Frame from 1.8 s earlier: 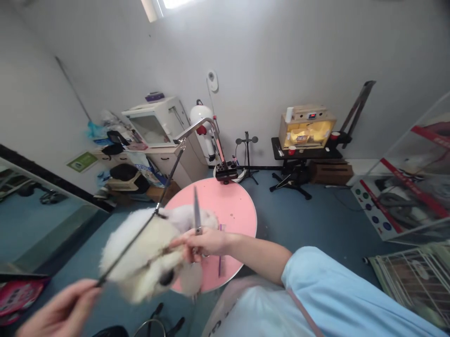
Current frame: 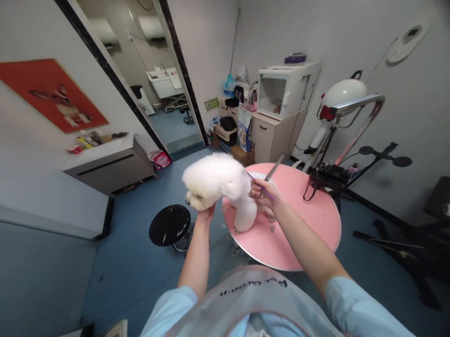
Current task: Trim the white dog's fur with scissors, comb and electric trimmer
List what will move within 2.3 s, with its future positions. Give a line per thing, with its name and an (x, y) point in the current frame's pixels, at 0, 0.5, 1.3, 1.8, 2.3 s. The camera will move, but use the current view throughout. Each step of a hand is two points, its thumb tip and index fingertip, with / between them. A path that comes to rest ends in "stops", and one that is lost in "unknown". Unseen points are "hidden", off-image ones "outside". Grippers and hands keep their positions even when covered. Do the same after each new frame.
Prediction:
silver grooming scissors: (270, 174) (257, 180) (241, 188) (240, 187) (245, 186)
purple metal comb: (260, 186) (265, 207) (271, 232) stops

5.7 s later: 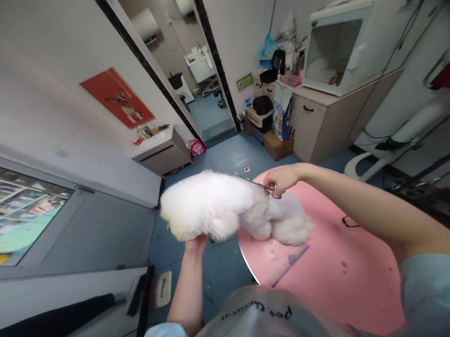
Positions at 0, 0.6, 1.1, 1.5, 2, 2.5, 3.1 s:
silver grooming scissors: (259, 185) (265, 194) (255, 207) (250, 215) (243, 217) (239, 217) (237, 210)
right hand: (276, 199)/(269, 198) (280, 212)/(275, 208) (260, 232)/(260, 227) (246, 237)/(249, 233) (225, 239)/(232, 232) (236, 240)/(238, 233) (252, 228)/(248, 223)

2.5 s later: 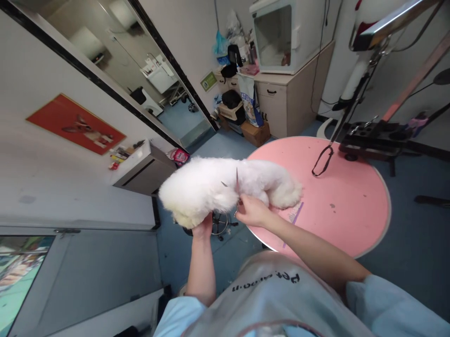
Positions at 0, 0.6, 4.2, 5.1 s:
silver grooming scissors: (237, 191) (233, 182) (249, 159) (235, 190)
right hand: (240, 210)/(240, 205) (250, 192)/(245, 191) (267, 166)/(263, 167) (240, 211)/(239, 208)

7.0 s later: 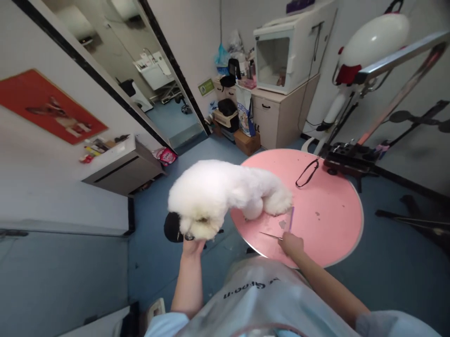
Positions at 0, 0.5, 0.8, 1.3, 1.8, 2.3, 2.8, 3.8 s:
silver grooming scissors: (276, 237) (283, 230) (257, 252) (174, 309) (269, 252) (219, 279) (208, 260) (202, 271)
purple metal comb: (290, 222) (282, 197) (270, 218) (189, 247) (264, 243) stops
fluffy white dog: (224, 192) (222, 198) (208, 200) (212, 201) (213, 208) (207, 199) (208, 194) (210, 196)
left hand: (189, 221)/(196, 207) (216, 236)/(204, 215) (205, 227)/(209, 222) (204, 205)/(210, 210) (213, 221)/(220, 220) (207, 212)/(209, 211) (213, 209)/(211, 209) (215, 207)/(217, 206)
right hand: (281, 240)/(284, 242) (270, 227)/(270, 228) (244, 239)/(250, 228) (187, 275)/(188, 264) (260, 245)/(260, 255) (216, 322)/(220, 293) (208, 298)/(213, 282) (197, 312)/(205, 280)

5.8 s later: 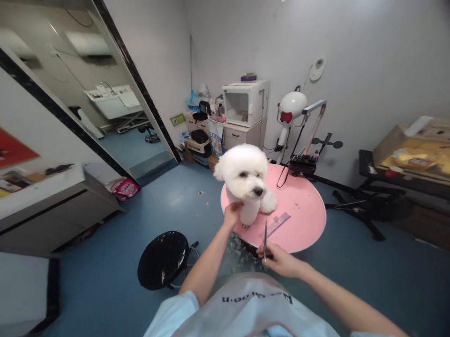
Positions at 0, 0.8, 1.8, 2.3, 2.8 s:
silver grooming scissors: hidden (272, 189) (266, 184) (270, 225) (279, 220)
left hand: (246, 203)/(244, 202) (249, 199)/(248, 203) (235, 202)/(233, 209) (237, 208)/(233, 215) (238, 207)/(235, 213)

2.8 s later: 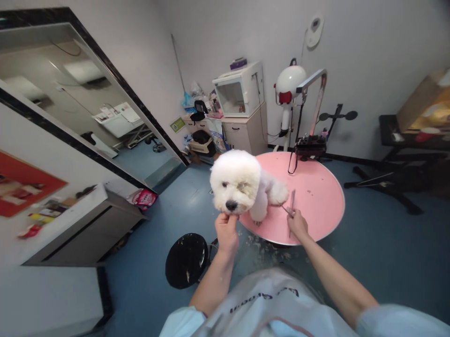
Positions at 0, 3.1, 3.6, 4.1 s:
silver grooming scissors: (289, 213) (306, 212) stops
fluffy white dog: (243, 185) hidden hidden (223, 195)

